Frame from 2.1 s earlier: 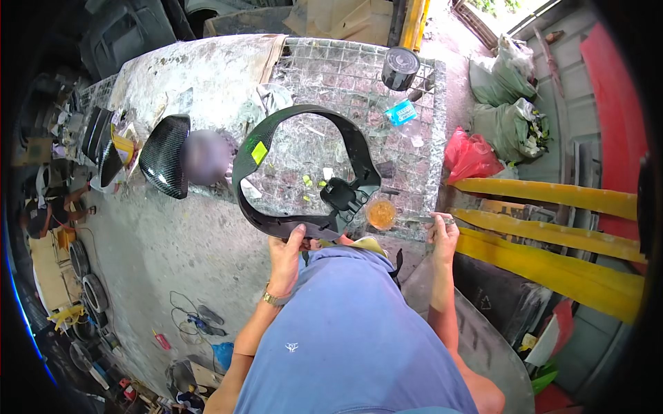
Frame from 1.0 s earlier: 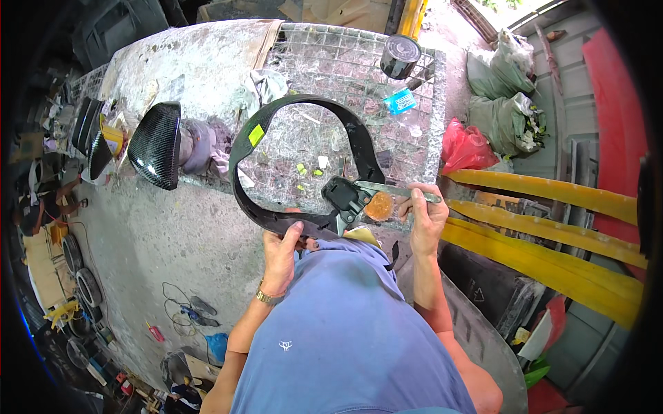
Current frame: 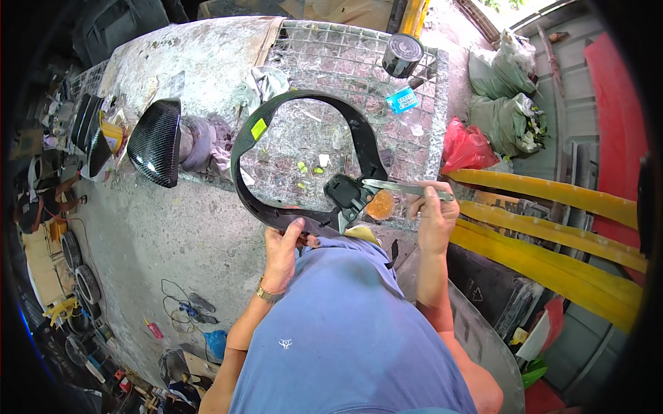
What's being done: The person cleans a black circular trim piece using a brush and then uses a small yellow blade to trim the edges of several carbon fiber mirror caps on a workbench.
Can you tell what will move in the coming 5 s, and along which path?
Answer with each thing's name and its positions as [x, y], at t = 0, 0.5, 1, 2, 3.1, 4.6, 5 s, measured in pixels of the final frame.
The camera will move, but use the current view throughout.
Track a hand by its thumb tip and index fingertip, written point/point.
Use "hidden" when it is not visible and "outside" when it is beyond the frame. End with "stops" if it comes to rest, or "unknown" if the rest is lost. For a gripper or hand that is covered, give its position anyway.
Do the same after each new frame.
black ring-shaped plastic trim piece: [309, 164] [300, 154] stops
thin flat metal blade tool: [408, 189] [420, 209] [408, 207] [388, 221] [396, 216] [401, 210] [403, 212]
right hand: [430, 188]/[423, 184] [446, 209]/[438, 203] [426, 210]/[418, 202] [379, 238]/[392, 219] [391, 228]/[403, 213] [397, 222]/[408, 207] [400, 220]/[409, 207]

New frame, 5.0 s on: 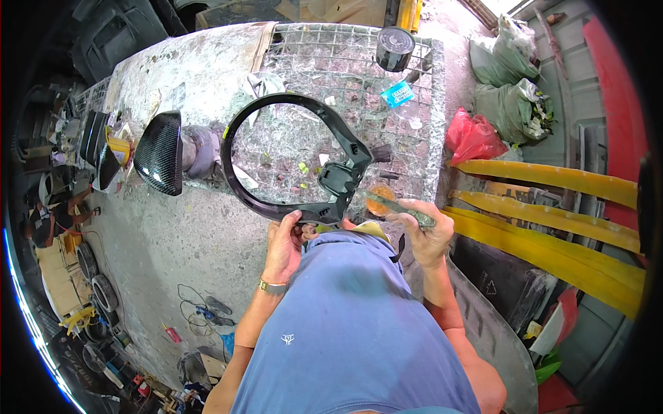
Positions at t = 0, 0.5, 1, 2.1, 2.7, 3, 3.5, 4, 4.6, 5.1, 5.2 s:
thin flat metal blade tool: [399, 208] [402, 204] [405, 203] [406, 200] [406, 200] [403, 202] [410, 203] [429, 194] [429, 194] [424, 186] [426, 186]
right hand: [396, 216]/[405, 202] [401, 210]/[408, 198] [404, 208]/[410, 195] [404, 206]/[410, 194] [406, 205]/[411, 194] [402, 209]/[408, 197] [415, 208]/[416, 198] [461, 196]/[449, 187] [462, 189]/[448, 182] [462, 185]/[449, 178] [462, 182]/[449, 176]

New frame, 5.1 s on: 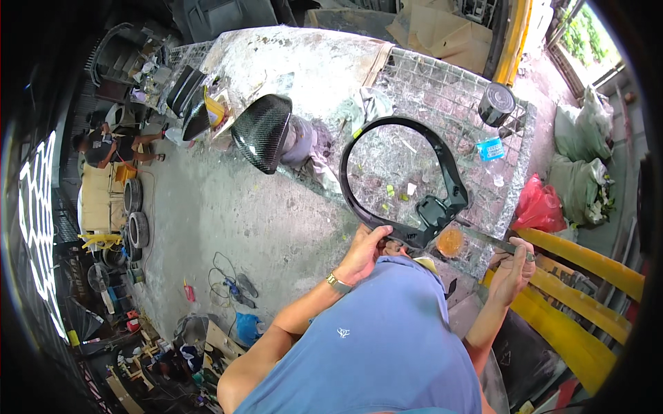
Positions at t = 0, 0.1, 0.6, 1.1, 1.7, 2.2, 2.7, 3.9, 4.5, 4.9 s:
black ring-shaped plastic trim piece: [403, 182] [403, 182] [413, 189] [422, 218] [408, 219] [393, 211] [395, 209] [397, 202] [400, 206] [401, 207]
thin flat metal blade tool: [494, 239] [496, 240] [510, 235] [545, 245] [533, 241] [517, 236] [510, 232] [512, 225] [515, 231] [515, 234]
left hand: [389, 226]/[394, 230] [389, 226]/[394, 230] [390, 233]/[393, 238] [389, 257]/[398, 251] [385, 264]/[400, 253] [375, 261]/[386, 269] [375, 258]/[390, 267] [385, 247]/[391, 252] [388, 249]/[394, 253] [390, 250]/[396, 253]
right hand: [524, 248]/[516, 239] [525, 245]/[516, 236] [536, 244]/[526, 230] [563, 258]/[558, 243] [550, 257]/[545, 242] [535, 248]/[530, 238] [536, 243]/[528, 235] [534, 238]/[529, 228] [537, 244]/[529, 233] [536, 247]/[530, 236]

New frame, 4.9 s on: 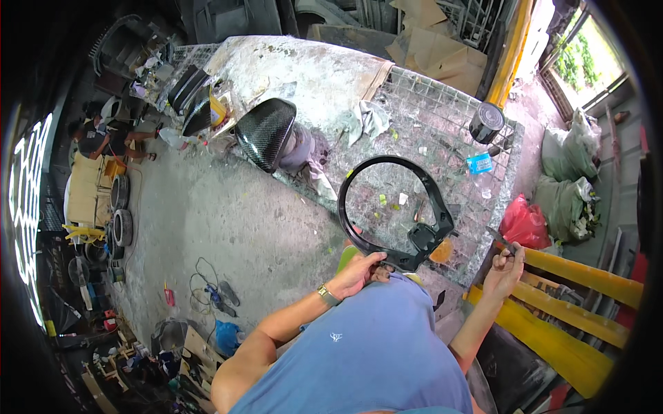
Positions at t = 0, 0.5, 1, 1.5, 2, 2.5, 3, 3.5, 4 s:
black ring-shaped plastic trim piece: [395, 213] [386, 206] [389, 207] [374, 205] [370, 208] [375, 210] [378, 211] [374, 212] [370, 207]
thin flat metal blade tool: [502, 240] [503, 236] [501, 232] [491, 236] [490, 238] [489, 242] [491, 239] [479, 249] [461, 255]
left hand: [382, 254]/[388, 259] [375, 246]/[373, 234] [375, 246]/[378, 244] [365, 247]/[371, 252] [362, 251]/[368, 255] [365, 254]/[370, 258] [364, 253]/[368, 254] [361, 252]/[366, 255] [358, 249]/[363, 253]
right hand: [523, 252]/[517, 242] [522, 247]/[516, 239] [520, 243]/[516, 235] [515, 246]/[509, 241] [515, 248]/[508, 243] [513, 252]/[507, 245] [514, 249]/[508, 243] [502, 252]/[496, 251] [470, 252]/[466, 253]

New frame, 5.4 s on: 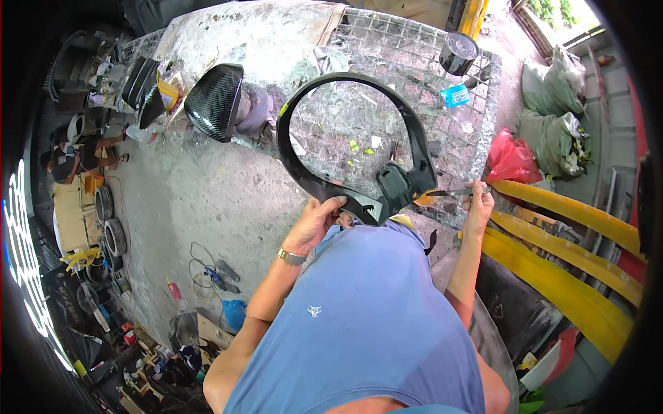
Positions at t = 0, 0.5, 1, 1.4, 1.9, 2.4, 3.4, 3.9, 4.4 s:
black ring-shaped plastic trim piece: [355, 147] [363, 156] [373, 156] [368, 154] [365, 152] [365, 153] [368, 156] [364, 155] [309, 144]
left hand: [342, 198]/[347, 198] [343, 202]/[349, 204] [345, 203]/[350, 205] [343, 201]/[347, 204] [342, 199]/[347, 202] [341, 201]/[343, 197] [342, 200]/[348, 203] [341, 200]/[346, 203] [293, 190]/[293, 189]

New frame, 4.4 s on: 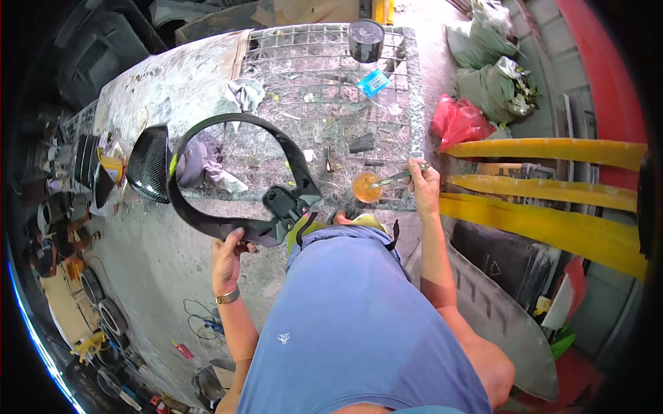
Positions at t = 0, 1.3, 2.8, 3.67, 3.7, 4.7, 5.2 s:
black ring-shaped plastic trim piece: [242, 180] [255, 194] [245, 320] [241, 384] [241, 386] [278, 405] [283, 389]
thin flat metal blade tool: [398, 176] [380, 180] hidden hidden hidden hidden hidden
left hand: [240, 228]/[242, 227] [251, 235]/[254, 235] [264, 341]/[276, 337] [255, 392]/[260, 388] [255, 393]/[259, 390] [280, 406]/[278, 402] [280, 391]/[276, 389]
right hand: [413, 160]/[406, 169] [417, 155]/[409, 153] [228, 283]/[225, 276] [223, 313]/[226, 309] [217, 316]/[221, 313] [247, 369]/[238, 370] [267, 377]/[261, 386]

